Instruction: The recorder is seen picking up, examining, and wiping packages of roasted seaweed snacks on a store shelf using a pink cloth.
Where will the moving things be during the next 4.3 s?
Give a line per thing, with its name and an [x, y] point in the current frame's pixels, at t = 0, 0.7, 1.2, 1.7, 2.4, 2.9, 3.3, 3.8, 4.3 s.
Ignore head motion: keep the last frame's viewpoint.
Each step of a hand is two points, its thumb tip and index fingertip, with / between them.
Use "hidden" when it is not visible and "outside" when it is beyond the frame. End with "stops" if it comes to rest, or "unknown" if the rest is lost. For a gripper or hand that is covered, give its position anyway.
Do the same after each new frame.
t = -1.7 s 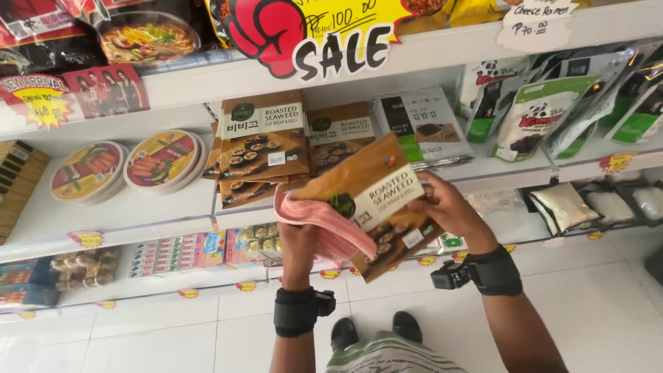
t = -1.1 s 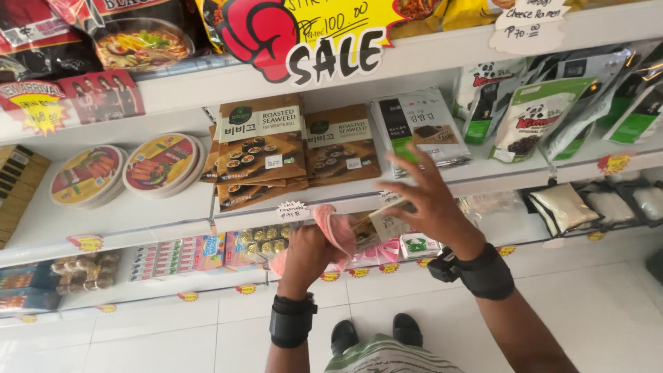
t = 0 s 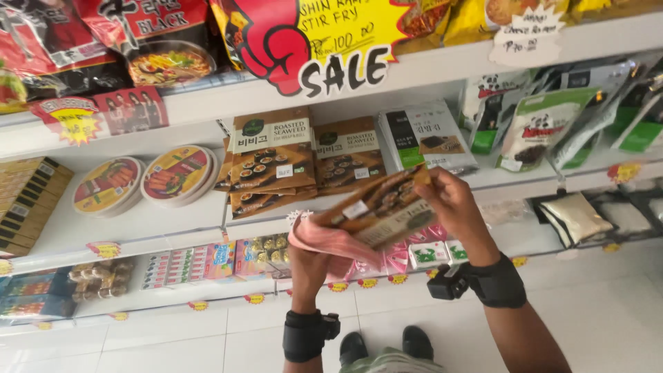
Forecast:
pink striped cloth: [329, 245] [305, 244] [311, 251] [301, 241] [317, 260] [272, 248] [265, 245] [321, 265] [330, 256]
brown Bibigo roasted seaweed packet: [379, 209] [372, 209] [344, 202] [347, 196] [313, 176] [276, 176] [260, 153] [273, 154] [273, 154]
left hand: [337, 238]/[331, 223] [309, 238]/[301, 229] [307, 239]/[283, 224] [295, 230]/[280, 223] [315, 253]/[302, 236] [249, 230]/[248, 224] [257, 246]/[249, 234] [317, 261]/[306, 249] [322, 255]/[324, 248]
right hand: [419, 189]/[417, 185] [415, 190]/[415, 176] [416, 197]/[419, 164] [400, 205]/[399, 192] [369, 191]/[369, 176] [330, 207]/[326, 185] [320, 183]/[319, 157] [368, 194]/[367, 164] [396, 178]/[394, 171]

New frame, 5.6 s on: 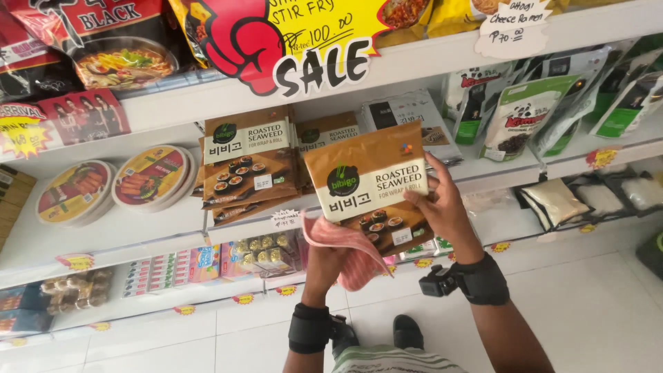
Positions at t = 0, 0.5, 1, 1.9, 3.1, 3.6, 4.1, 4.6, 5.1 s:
pink striped cloth: [347, 249] [350, 260] [327, 242] [316, 253] [333, 258] [329, 246] [329, 252] [313, 250] [305, 241]
brown Bibigo roasted seaweed packet: [373, 192] [373, 205] [372, 218] [370, 239] [376, 250] [362, 239] [375, 237] [366, 237] [362, 233]
left hand: [355, 239]/[344, 218] [349, 245]/[343, 233] [354, 248]/[346, 221] [329, 256]/[324, 244] [343, 264]/[335, 254] [340, 261]/[332, 260] [335, 261]/[325, 244] [321, 263]/[313, 260] [318, 253]/[299, 232]
right hand: [407, 194]/[424, 153] [406, 207]/[416, 168] [387, 216]/[389, 183] [382, 212]/[383, 203] [374, 236]/[375, 216] [368, 248]/[355, 227] [386, 231]/[383, 207] [390, 220]/[386, 182] [385, 220]/[380, 210]

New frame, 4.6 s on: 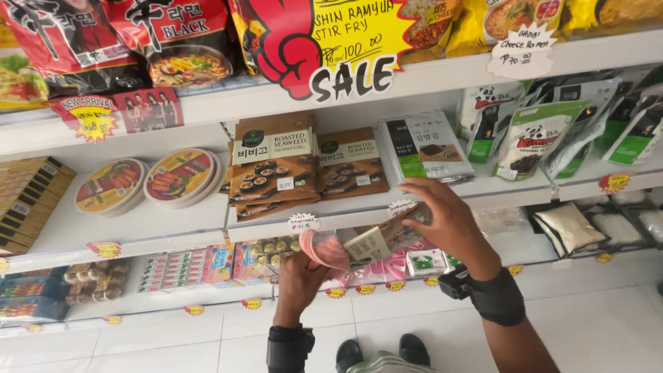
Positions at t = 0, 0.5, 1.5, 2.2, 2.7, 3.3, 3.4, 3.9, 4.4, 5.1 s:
pink striped cloth: [325, 251] [319, 240] [299, 280] [283, 263] [291, 266] [305, 266] [311, 264] [304, 256] [334, 246] [356, 237]
brown Bibigo roasted seaweed packet: [379, 238] [373, 231] [284, 192] [235, 164] [250, 160] [260, 155] stops
brown Bibigo roasted seaweed packet: [351, 163] [351, 163] [351, 163] [351, 163] [351, 163] [351, 163] [351, 163] [356, 169] [374, 182] [379, 176]
left hand: [333, 264]/[325, 260] [331, 253]/[315, 231] [277, 250]/[281, 248] [276, 255]/[276, 252] [283, 261]/[280, 252] [298, 270]/[289, 249] [302, 269]/[297, 253] [304, 273]/[309, 261] [329, 254]/[335, 242] [363, 238]/[363, 222]
right hand: [404, 223]/[402, 186] [398, 225]/[394, 215] [355, 220]/[355, 190] [319, 198]/[315, 173] [316, 198]/[314, 179] [359, 203]/[357, 201] [360, 203]/[354, 198] [378, 186]/[379, 181] [411, 196]/[412, 193] [436, 208]/[429, 203]

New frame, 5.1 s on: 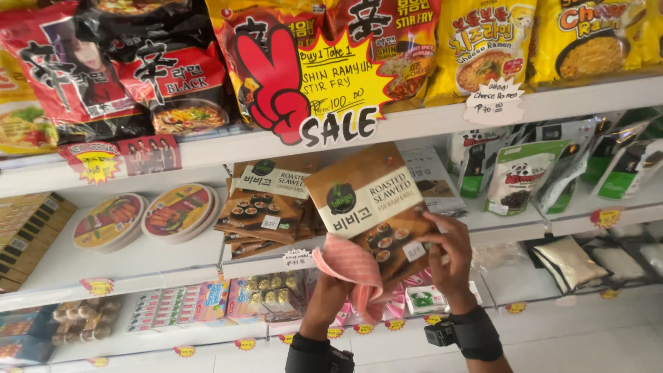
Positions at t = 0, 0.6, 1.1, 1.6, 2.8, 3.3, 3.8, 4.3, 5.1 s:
pink striped cloth: [352, 269] [347, 277] [326, 258] [352, 290] [335, 290] [334, 286] [340, 286] [347, 281] [319, 273]
brown Bibigo roasted seaweed packet: [375, 210] [383, 229] [378, 233] [378, 246] [356, 274] [360, 275] [365, 256] [372, 253] [358, 205]
left hand: [359, 271]/[359, 255] [342, 257]/[344, 257] [341, 254]/[337, 252] [347, 287]/[348, 268] [346, 290]/[339, 269] [343, 287]/[334, 267] [340, 290]/[334, 283] [341, 288]/[339, 280] [304, 267]/[292, 248]
right hand: [429, 244]/[422, 238] [423, 235]/[416, 223] [419, 238]/[411, 222] [417, 246]/[413, 231] [363, 262]/[363, 254] [360, 259]/[358, 254] [383, 239]/[373, 225] [365, 243]/[365, 231] [395, 227]/[404, 212]

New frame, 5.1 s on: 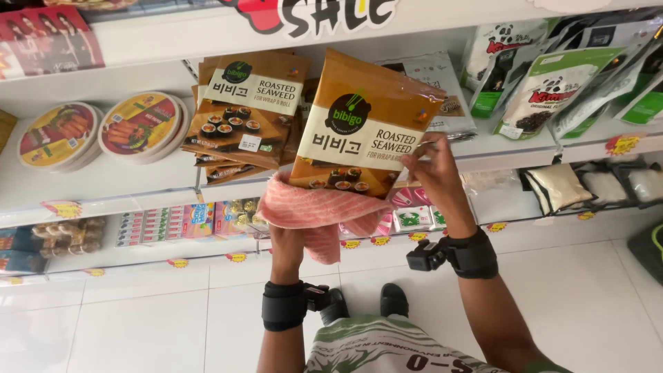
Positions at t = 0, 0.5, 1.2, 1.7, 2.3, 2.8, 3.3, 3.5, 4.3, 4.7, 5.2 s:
pink striped cloth: [316, 210] [321, 236] [335, 212] [311, 225] [323, 234] [308, 221] [307, 214] [323, 215] [316, 218] [317, 217] [321, 221]
brown Bibigo roasted seaweed packet: [365, 132] [360, 151] [370, 176] [360, 173] [368, 198] [381, 175] [401, 153] [386, 156] [374, 179] [375, 180] [399, 156]
left hand: [299, 204]/[283, 183] [308, 210]/[295, 191] [335, 215]/[330, 204] [325, 219]/[315, 203] [332, 229]/[326, 210] [312, 214]/[303, 198] [309, 201]/[303, 188] [334, 189]/[317, 176] [340, 212]/[310, 180] [340, 214]/[313, 182] [344, 217]/[334, 194]
right hand: [405, 158]/[416, 140] [400, 165]/[394, 152] [364, 178]/[364, 173] [373, 167]/[375, 147] [377, 199]/[367, 173] [419, 165]/[427, 158] [455, 150]/[466, 129] [443, 153]/[449, 134] [400, 157]/[408, 138] [401, 159]/[412, 148] [435, 141]/[443, 130]

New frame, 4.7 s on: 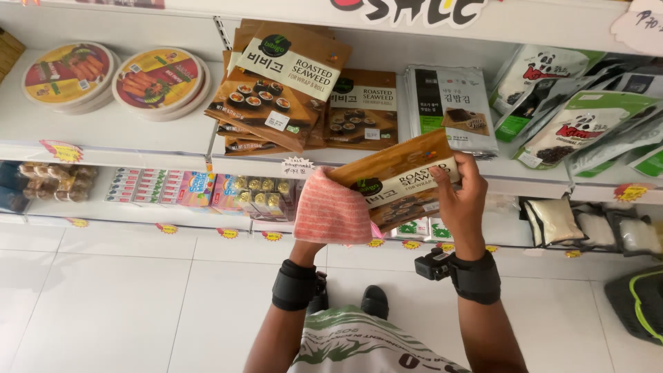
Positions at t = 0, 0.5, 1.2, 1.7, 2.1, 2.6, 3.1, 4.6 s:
pink striped cloth: [331, 210] [335, 214] [338, 224] [340, 217] [338, 226] [344, 229] [338, 222] [330, 209]
brown Bibigo roasted seaweed packet: [399, 183] [429, 165] [411, 182] [395, 195] [413, 182] [410, 180] [369, 177] [357, 107]
left hand: [356, 211]/[334, 174] [358, 215]/[352, 190] [357, 217]/[359, 202] [364, 217]/[358, 190] [354, 219]/[358, 199] [359, 224]/[358, 199] [338, 217]/[332, 200] [340, 201]/[332, 173]
right hand: [431, 168]/[442, 158] [472, 156]/[480, 146] [432, 159]/[434, 140] [400, 167]/[399, 157] [437, 146]/[445, 136] [431, 145]/[439, 134] [413, 195]/[421, 171] [371, 167]/[368, 143]

